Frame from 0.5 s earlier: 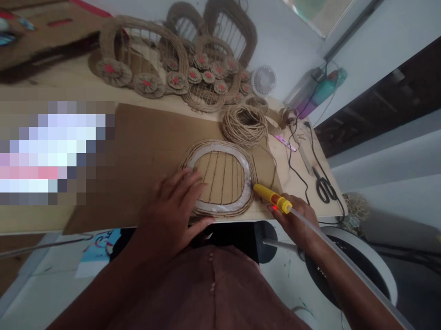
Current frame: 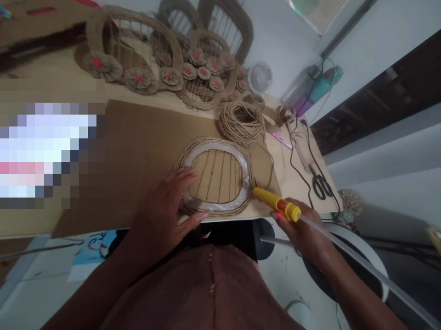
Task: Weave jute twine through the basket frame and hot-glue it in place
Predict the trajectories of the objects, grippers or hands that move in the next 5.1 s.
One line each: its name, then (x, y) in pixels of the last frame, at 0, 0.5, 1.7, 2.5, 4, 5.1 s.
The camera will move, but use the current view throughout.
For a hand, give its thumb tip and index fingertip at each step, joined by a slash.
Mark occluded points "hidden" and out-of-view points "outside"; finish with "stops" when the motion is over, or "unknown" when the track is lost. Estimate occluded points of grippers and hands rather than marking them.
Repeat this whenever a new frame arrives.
yellow hot glue gun: (277, 204) (272, 199) (258, 232) (263, 219) (308, 184) (287, 160)
oval jute basket frame with white rim: (215, 178) (214, 177) (215, 177) (213, 177) (221, 178) (217, 187)
left hand: (199, 207)/(198, 178) (193, 212)/(194, 182) (193, 211)/(195, 182) (195, 213)/(197, 182) (195, 212)/(196, 182) (199, 150)/(197, 151)
right hand: (273, 212)/(276, 213) (271, 209)/(273, 209) (260, 233)/(266, 237) (261, 228)/(265, 231) (301, 191)/(302, 187) (288, 164)/(285, 156)

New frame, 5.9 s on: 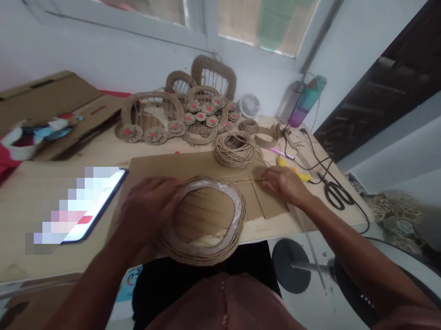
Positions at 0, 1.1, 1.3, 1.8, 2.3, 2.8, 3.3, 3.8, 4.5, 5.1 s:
oval jute basket frame with white rim: hidden (213, 220) (213, 221) (213, 221) (215, 222) (225, 227) (225, 228) (224, 228) (234, 229) (233, 228)
strand of jute twine: (256, 180) (248, 188) (248, 189) (249, 190) (250, 190) (248, 185) stops
right hand: (267, 180)/(263, 177) (259, 194)/(258, 195) (257, 194)/(258, 196) (259, 193)/(260, 194) (259, 194)/(259, 195) (256, 189)/(256, 191) (253, 193)/(253, 194) (254, 192)/(254, 193) (257, 192)/(255, 195) (257, 191)/(256, 197)

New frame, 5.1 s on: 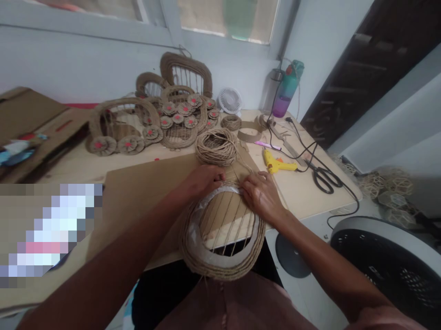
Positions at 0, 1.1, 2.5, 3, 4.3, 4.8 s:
strand of jute twine: (237, 180) (248, 174) (250, 184) (247, 182) (224, 179) (222, 179)
left hand: (220, 185)/(222, 185) (231, 186)/(231, 187) (238, 188)/(236, 189) (238, 187)/(236, 188) (211, 209)/(215, 194) (202, 201)/(210, 188)
right hand: (243, 188)/(244, 193) (251, 179)/(251, 184) (250, 191)/(250, 191) (247, 190)/(249, 190) (220, 188)/(225, 181) (220, 183)/(225, 180)

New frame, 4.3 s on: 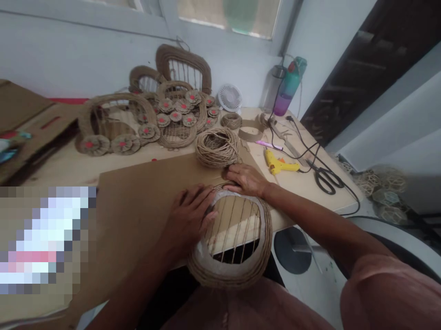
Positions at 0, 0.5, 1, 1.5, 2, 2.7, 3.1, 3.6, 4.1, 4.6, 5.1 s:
strand of jute twine: (228, 182) (226, 182) (216, 184) (213, 185) (229, 183) (253, 182) stops
left hand: (213, 212)/(217, 196) (204, 205)/(212, 190) (204, 182)/(202, 169) (207, 184)/(207, 170) (186, 174)/(191, 166) (175, 230)/(179, 209) (183, 237)/(185, 219) (191, 230)/(189, 228) (190, 223)/(191, 225) (188, 221)/(191, 223) (182, 234)/(189, 224)
right hand: (222, 190)/(226, 182) (222, 185)/(227, 181) (212, 188)/(219, 179) (211, 193)/(218, 180) (207, 186)/(214, 182) (195, 200)/(200, 189) (202, 208)/(205, 207) (202, 217)/(205, 215) (204, 215)/(201, 216) (206, 215)/(195, 214) (205, 222)/(193, 225)

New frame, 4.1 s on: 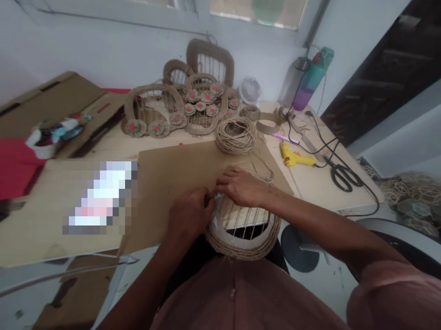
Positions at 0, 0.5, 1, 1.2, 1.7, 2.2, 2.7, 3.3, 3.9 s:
oval jute basket frame with white rim: (243, 216) (241, 216) (242, 218) (243, 216) (245, 218) (242, 217) (240, 207) (239, 211) (237, 212)
left hand: (209, 200)/(209, 202) (207, 197)/(209, 200) (202, 207)/(207, 201) (203, 209)/(206, 201) (210, 214)/(209, 203) (215, 197)/(213, 189) (215, 186)/(214, 180) (215, 187)/(217, 180) (203, 187)/(204, 180)
right hand: (221, 194)/(218, 195) (223, 194)/(213, 193) (222, 200)/(211, 202) (222, 205)/(211, 204) (222, 208)/(212, 199) (221, 202)/(218, 185) (227, 181)/(223, 173) (227, 180)/(224, 177) (224, 182)/(217, 177)

